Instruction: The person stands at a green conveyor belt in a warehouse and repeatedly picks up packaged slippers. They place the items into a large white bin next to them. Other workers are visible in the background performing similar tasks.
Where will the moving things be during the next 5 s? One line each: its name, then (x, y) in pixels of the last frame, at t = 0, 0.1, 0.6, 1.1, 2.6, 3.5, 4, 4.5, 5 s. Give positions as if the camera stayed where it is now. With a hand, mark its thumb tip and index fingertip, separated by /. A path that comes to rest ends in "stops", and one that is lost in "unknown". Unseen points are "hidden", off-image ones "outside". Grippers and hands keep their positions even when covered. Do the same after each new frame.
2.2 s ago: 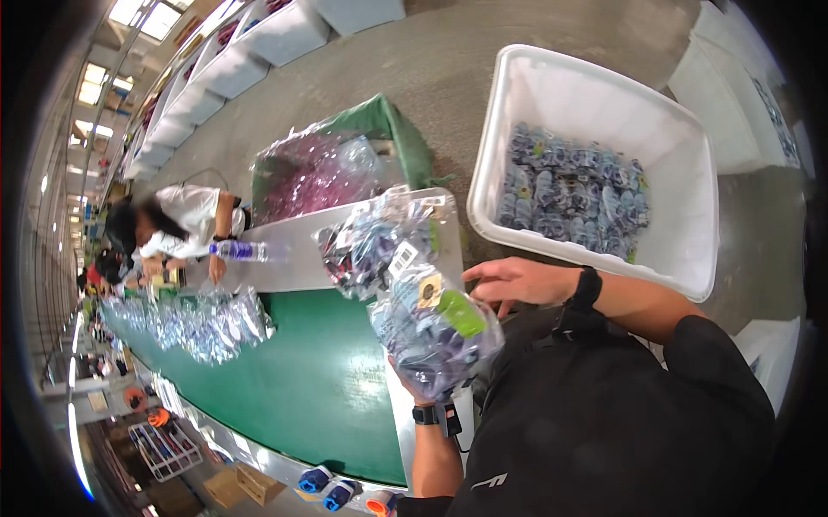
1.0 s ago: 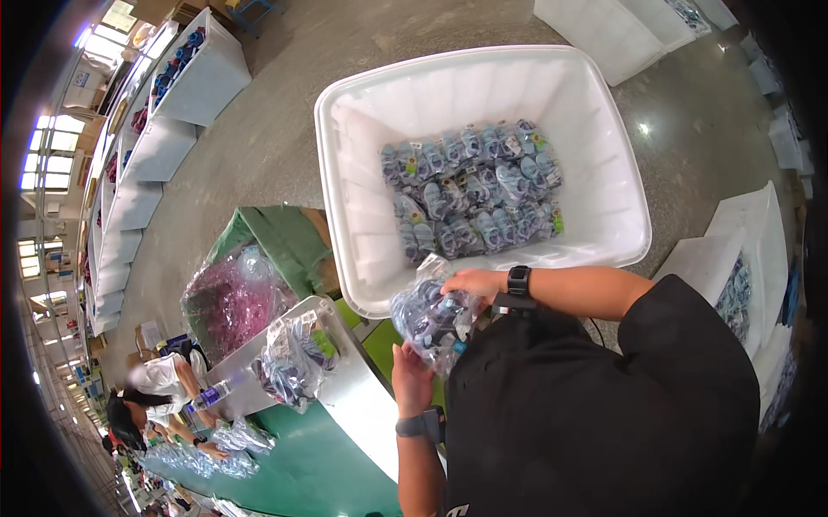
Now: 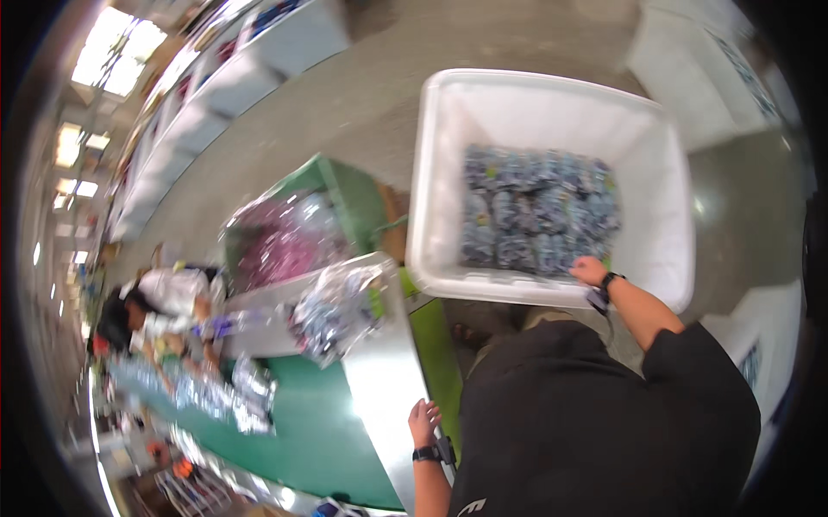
bagged pair of blue shoes: (254, 381) (254, 381) (254, 381) (254, 381) (328, 394) (428, 346) (473, 311) (530, 211) (522, 213)
left hand: (422, 403)/(425, 400) (418, 403)/(420, 400) (357, 399)/(360, 396) (288, 379)/(285, 381) (315, 417)/(322, 398) (391, 370)/(417, 351) (444, 327)/(461, 316) (424, 382)/(423, 378) (413, 411)/(414, 408)
right hand: (571, 271)/(575, 270) (568, 274)/(573, 274) (566, 276)/(566, 272) (551, 315)/(552, 306) (515, 338)/(518, 330) (468, 331)/(460, 333) (497, 286)/(492, 298) (551, 220)/(566, 209) (554, 269)/(561, 258)

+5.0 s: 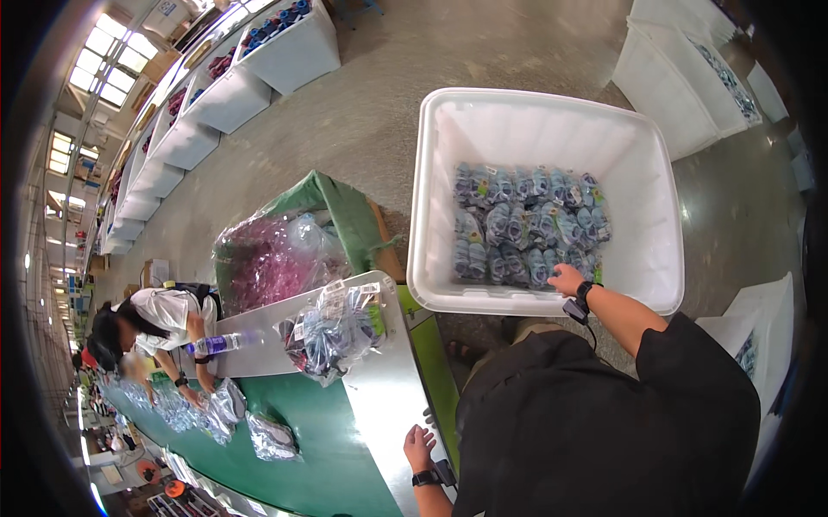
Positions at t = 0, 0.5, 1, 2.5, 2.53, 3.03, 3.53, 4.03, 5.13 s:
bagged pair of blue shoes: (272, 437) (272, 437) (284, 430) (347, 409) (350, 412) (410, 392) (449, 344) (496, 304) hidden
left hand: (417, 427)/(417, 425) (367, 425)/(366, 423) (286, 439)/(279, 449) (334, 434)/(339, 421) (336, 437)/(341, 423) (390, 421)/(366, 397) (424, 367)/(401, 344) (444, 370)/(433, 359) (417, 425)/(415, 421)
right hand: (549, 279)/(555, 268) (555, 290)/(555, 279) (538, 320)/(539, 308) (488, 344)/(489, 337) (475, 347)/(475, 339) (431, 386)/(423, 373) (483, 322)/(469, 325) (504, 287)/(501, 281) (534, 289)/(539, 274)

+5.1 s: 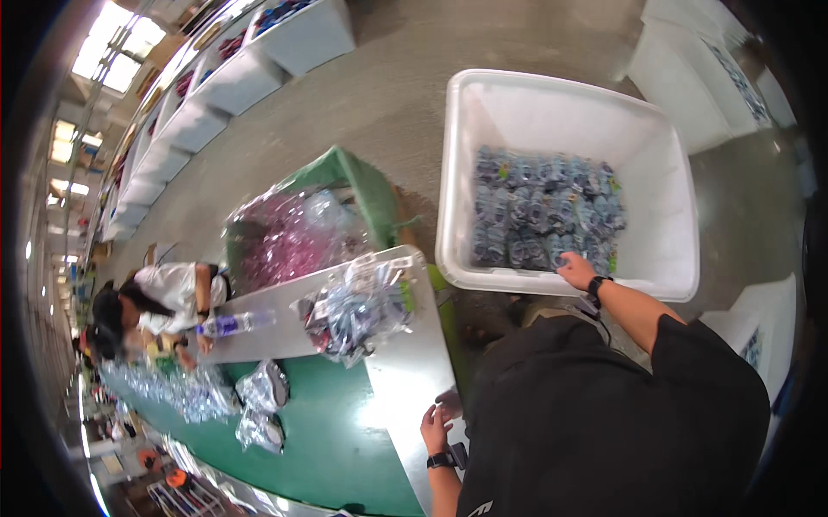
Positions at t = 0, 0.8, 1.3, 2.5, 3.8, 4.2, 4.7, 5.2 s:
bagged pair of blue shoes: (263, 386) (263, 386) (275, 397) (392, 403) (642, 242) hidden hidden hidden
left hand: (439, 409)/(436, 406) (315, 389)/(306, 390) (324, 382)/(301, 389) (373, 430)/(386, 415) (473, 355)/(459, 347) (456, 380)/(446, 375) (425, 400)/(418, 396) (324, 424)/(312, 426)
right hand: (558, 271)/(563, 258) (558, 295)/(557, 282) (552, 326)/(552, 313) (512, 313)/(509, 305) (642, 276)/(649, 277) (614, 275)/(617, 271) (594, 288)/(595, 287) (557, 294)/(557, 290)

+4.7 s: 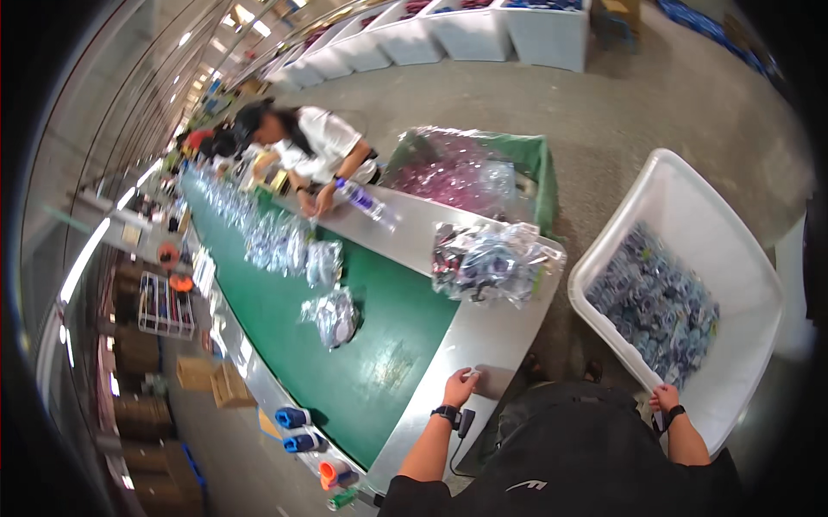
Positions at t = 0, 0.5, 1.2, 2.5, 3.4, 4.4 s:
bagged pair of blue shoes: (331, 317) (331, 317) (362, 320) (482, 361) (619, 360) hidden
left hand: (475, 375)/(469, 369) (374, 333)/(362, 327) (361, 333)/(354, 337) (451, 367)/(459, 336) (599, 341)/(600, 316) (486, 385)/(484, 378)
right hand: (654, 388)/(655, 388) (634, 365)/(635, 363) (609, 378)/(613, 374) (585, 346)/(585, 340) (646, 338)/(639, 338) (683, 374)/(688, 380)

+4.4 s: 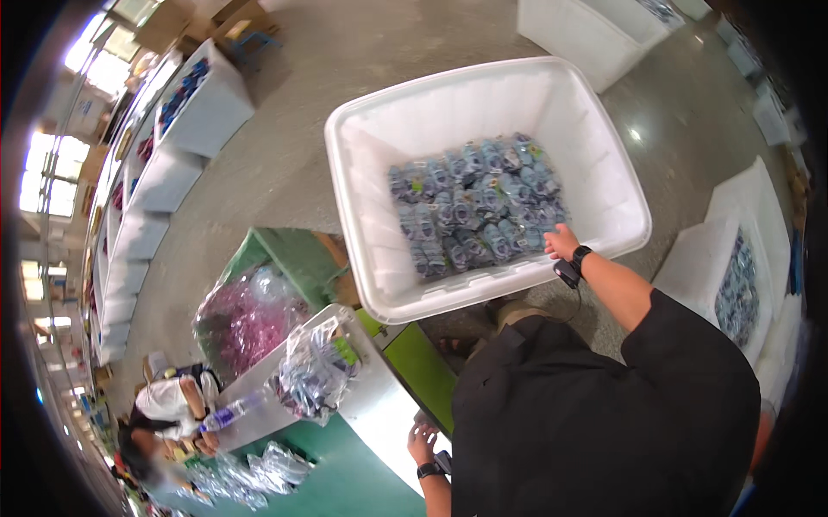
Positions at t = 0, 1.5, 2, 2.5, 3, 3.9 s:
bagged pair of blue shoes: (287, 464) (305, 438) (360, 429) (354, 438) (407, 398) (508, 230)
left hand: (423, 426)/(419, 421) (309, 451)/(305, 460) (368, 467)/(366, 461) (355, 467)/(352, 459) (379, 428)/(366, 392) (418, 417)/(409, 412)
right hand: (546, 234)/(559, 225) (515, 306)/(514, 295) (490, 328)/(489, 315) (450, 322)/(449, 317) (390, 364)/(390, 355) (542, 240)/(550, 238)

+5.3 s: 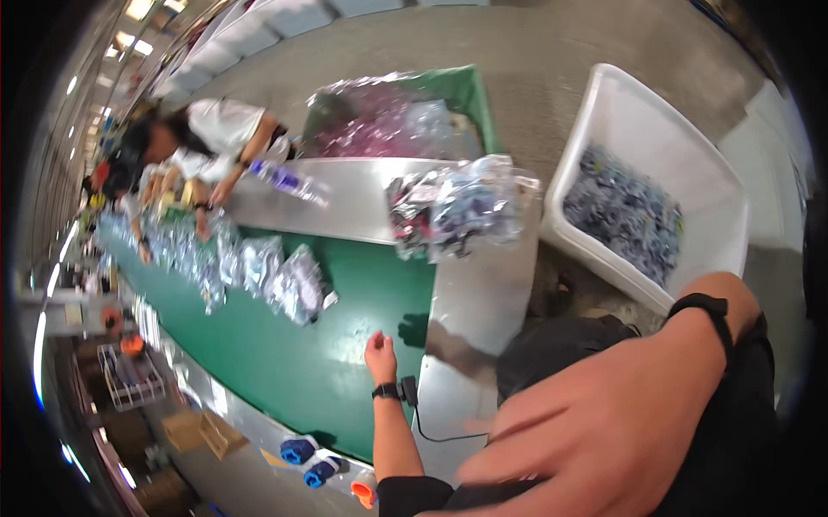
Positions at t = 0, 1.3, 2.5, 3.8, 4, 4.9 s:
bagged pair of blue shoes: (300, 284) (401, 302) (550, 292) (616, 246) (616, 246) hidden
bagged pair of blue shoes: (261, 265) (261, 265) (261, 265) (261, 265) (261, 265) (303, 276)
left hand: (387, 340)/(380, 336) (395, 343)/(387, 340) (562, 295)/(544, 239) (484, 355)/(473, 351) (475, 351)/(466, 348) (324, 289)/(302, 287)
right hand: (548, 512)/outside (569, 301)/(561, 283) (601, 247)/(585, 239) (647, 259)/(650, 262) (648, 259)/(649, 259) (651, 277)/(650, 276)

